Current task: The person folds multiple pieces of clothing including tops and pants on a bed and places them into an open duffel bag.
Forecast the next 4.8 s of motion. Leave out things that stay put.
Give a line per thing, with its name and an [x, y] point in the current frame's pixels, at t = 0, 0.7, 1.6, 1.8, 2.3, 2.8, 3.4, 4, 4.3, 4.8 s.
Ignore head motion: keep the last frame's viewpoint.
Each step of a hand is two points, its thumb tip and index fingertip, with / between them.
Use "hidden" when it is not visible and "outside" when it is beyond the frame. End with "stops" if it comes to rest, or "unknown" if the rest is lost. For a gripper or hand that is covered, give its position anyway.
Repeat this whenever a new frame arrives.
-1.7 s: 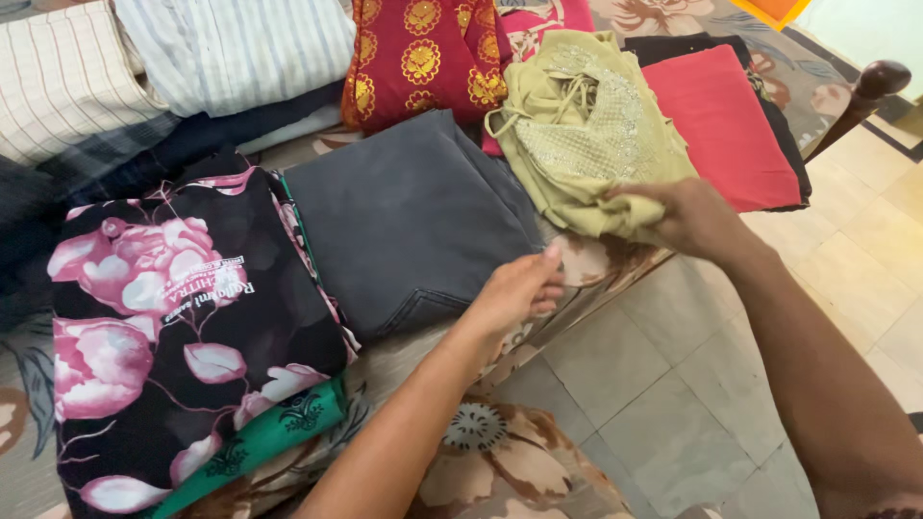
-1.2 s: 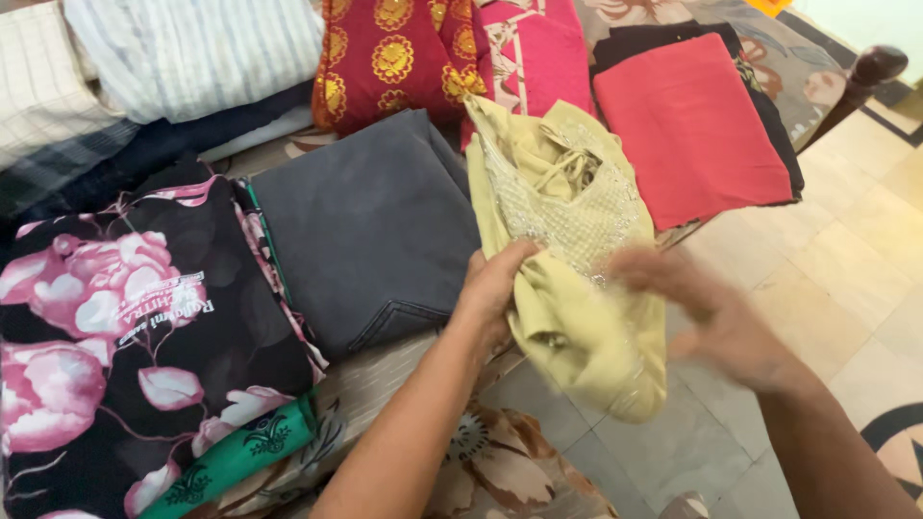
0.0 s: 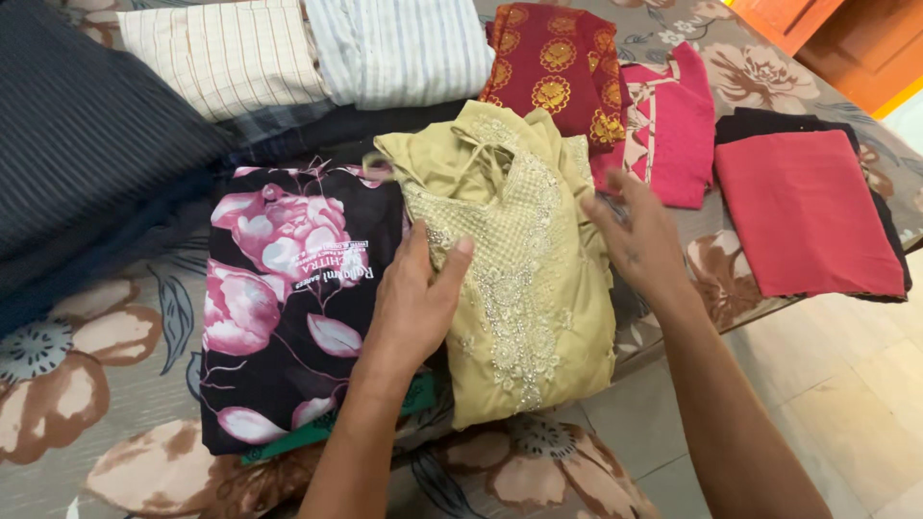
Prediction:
yellow embroidered kurta: [512, 267] [507, 271] [528, 231] [521, 240] [515, 240] [533, 236] [536, 246] [542, 256] [549, 245] [471, 215]
left hand: [466, 242]/[419, 218] [441, 235]/[425, 213] [465, 141]/[454, 117] [459, 159]/[447, 142] [471, 204]/[420, 187] [497, 211]/[472, 195] [501, 218]/[464, 205] [510, 227]/[479, 209] [525, 229]/[488, 209] [467, 106]/[441, 87]
right hand: [589, 204]/[617, 173] [497, 271]/[499, 260] [564, 121]/[580, 99] [546, 148]/[585, 95] [541, 178]/[596, 143] [566, 175]/[574, 163] [603, 188]/[621, 168] [579, 214]/[605, 183] [592, 202]/[611, 175] [657, 153]/[698, 92]

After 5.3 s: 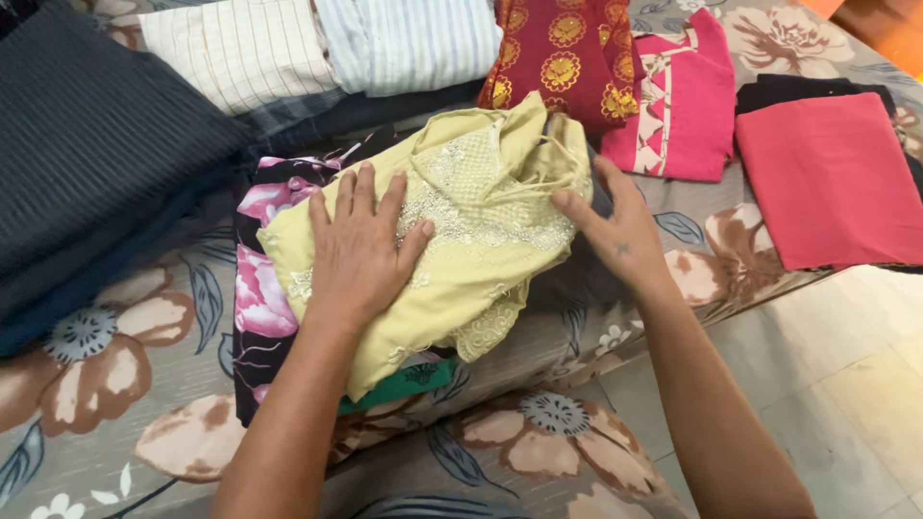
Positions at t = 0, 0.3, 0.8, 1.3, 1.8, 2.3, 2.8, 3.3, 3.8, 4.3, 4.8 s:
yellow embroidered kurta: [440, 238] [435, 237] [390, 254] [390, 238] [206, 318] [242, 354] stops
plain yellow pants: hidden hidden hidden hidden [477, 282] [477, 282] [477, 282] [443, 207] [436, 175] [403, 260] [413, 248]
folded yellow dupatta scarf: hidden hidden hidden hidden [410, 217] [383, 200] [164, 338] [45, 400] stops
left hand: [428, 227]/[395, 174] [429, 233]/[396, 176] [303, 199]/[276, 149] [237, 203]/[279, 195] [101, 230]/[146, 201] outside [70, 386]/[48, 341] unknown
right hand: [561, 199]/[582, 168] [520, 154]/[525, 139] [399, 148]/[418, 86] [289, 290]/[251, 206] [491, 181]/[510, 119] [409, 224]/[406, 206] [245, 418]/[183, 345] [473, 277]/[459, 249] [498, 196]/[475, 194] [491, 243]/[503, 195] [504, 193]/[508, 177]

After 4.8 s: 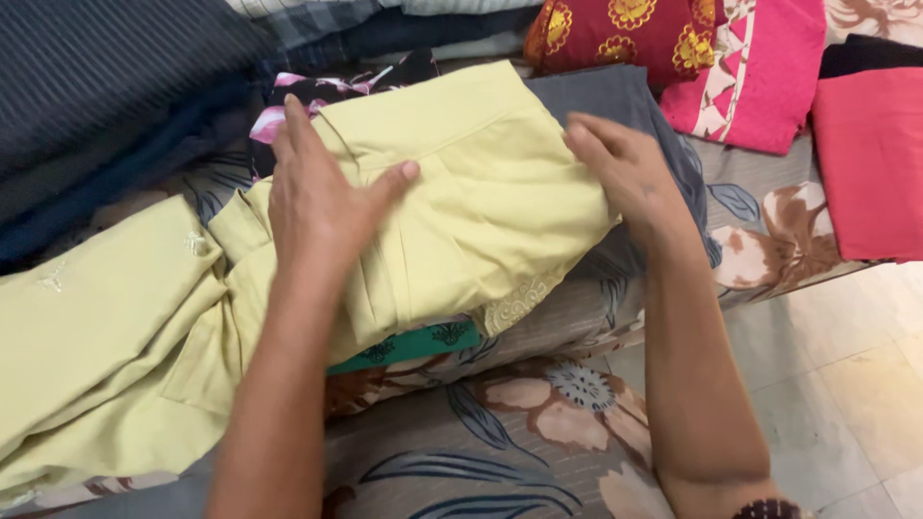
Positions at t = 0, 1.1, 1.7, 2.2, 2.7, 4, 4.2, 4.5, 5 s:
plain yellow pants: [454, 195] [432, 358] [386, 214] [422, 216] [391, 217] [383, 217] [379, 224] [390, 219] [400, 213]
left hand: [413, 171]/[297, 101] [205, 440]/[278, 424] [80, 161]/[64, 125] [413, 312]/[381, 249] [401, 270]/[389, 258] [421, 268]/[433, 228] [449, 271]/[465, 231] [447, 279]/[465, 260] [486, 304]/[479, 235]
right hand: [563, 143]/[565, 126] [484, 205]/[491, 152] [601, 84]/[596, 85] [584, 165]/[596, 108] [555, 287]/[541, 213] [538, 213]/[561, 214] [549, 217]/[563, 212] [664, 201]/[665, 188] [609, 185]/[599, 179]

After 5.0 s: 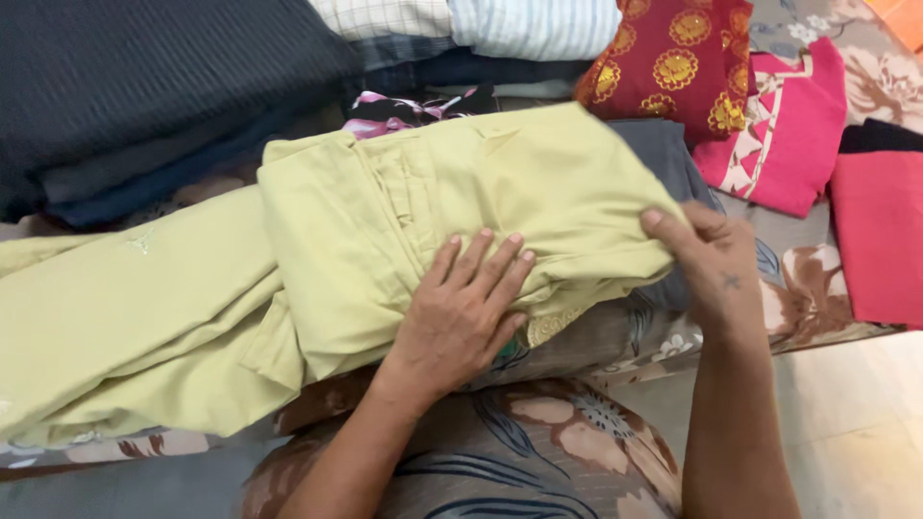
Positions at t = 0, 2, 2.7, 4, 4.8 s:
yellow embroidered kurta: [238, 375] [238, 375] [410, 246] [455, 234] [515, 230]
plain yellow pants: [461, 223] [138, 297] stops
right hand: [649, 220]/[637, 214] [546, 316]/[527, 257] [603, 197]/[601, 196] [495, 307]/[506, 242] [774, 187]/[781, 180]

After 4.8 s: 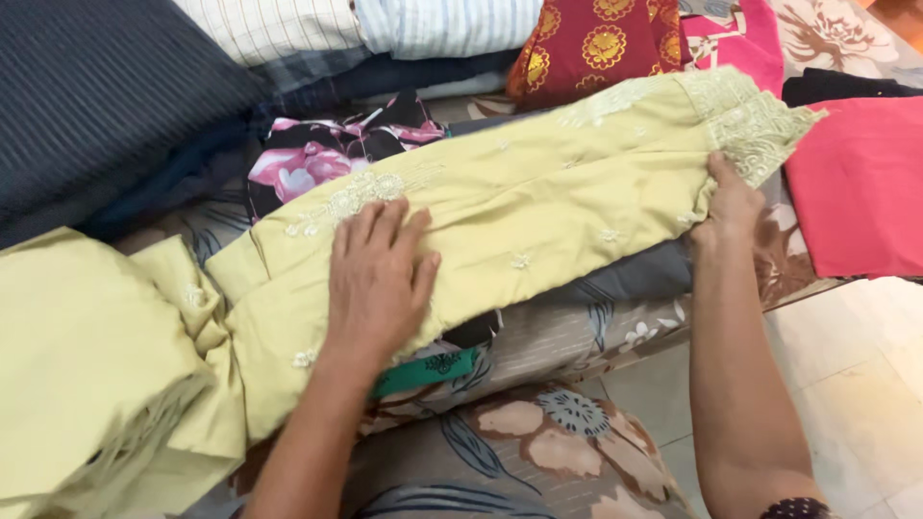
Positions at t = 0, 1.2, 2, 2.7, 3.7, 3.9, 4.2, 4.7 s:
yellow embroidered kurta: [454, 238] [455, 240] [438, 238] [371, 266] [347, 268] [341, 271] [350, 249] [352, 253]
left hand: [434, 252]/[423, 216] [383, 244]/[376, 221] [379, 235]/[395, 217] [235, 227]/[283, 190] [247, 265]/[230, 208] [272, 299]/[200, 209] [293, 348]/[262, 273] [364, 341]/[284, 263]
right hand: [721, 153]/[727, 143] [590, 170]/[596, 147] [690, 192]/[692, 201] [482, 205]/[484, 162] [360, 321]/[340, 247] [367, 298]/[352, 258] [342, 328]/[349, 305] [436, 325]/[416, 242]

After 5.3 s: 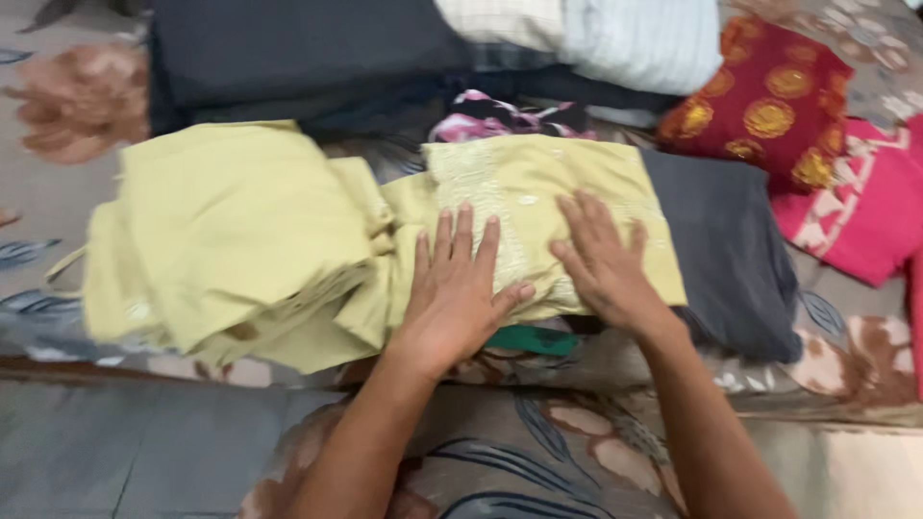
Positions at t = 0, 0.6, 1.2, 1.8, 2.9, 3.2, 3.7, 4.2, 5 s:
yellow embroidered kurta: [461, 223] [461, 223] [461, 223] [461, 223] [461, 223] [461, 223] [461, 223] [461, 223] [273, 252]
plain yellow pants: [238, 231] [230, 209] [449, 141] [519, 197] [654, 248] stops
folded yellow dupatta scarf: [123, 288] [123, 288] [123, 288] [123, 288] [366, 40] [507, 180] [527, 133] [537, 185] [537, 185]
left hand: [520, 274]/[478, 202] [123, 214]/[166, 249] [216, 166]/[286, 117] [461, 223]/[421, 146] [346, 126]/[361, 66] [546, 224]/[559, 171] [562, 176]/[599, 132] [597, 272]/[596, 194] [151, 287]/[125, 315]
right hand: [547, 240]/[556, 186] [290, 276]/[255, 216] [596, 193]/[575, 157] [583, 176]/[581, 114] [512, 216]/[520, 162] [582, 209]/[589, 165] [647, 153]/[677, 69] [640, 182]/[655, 124] [265, 331]/[271, 233]

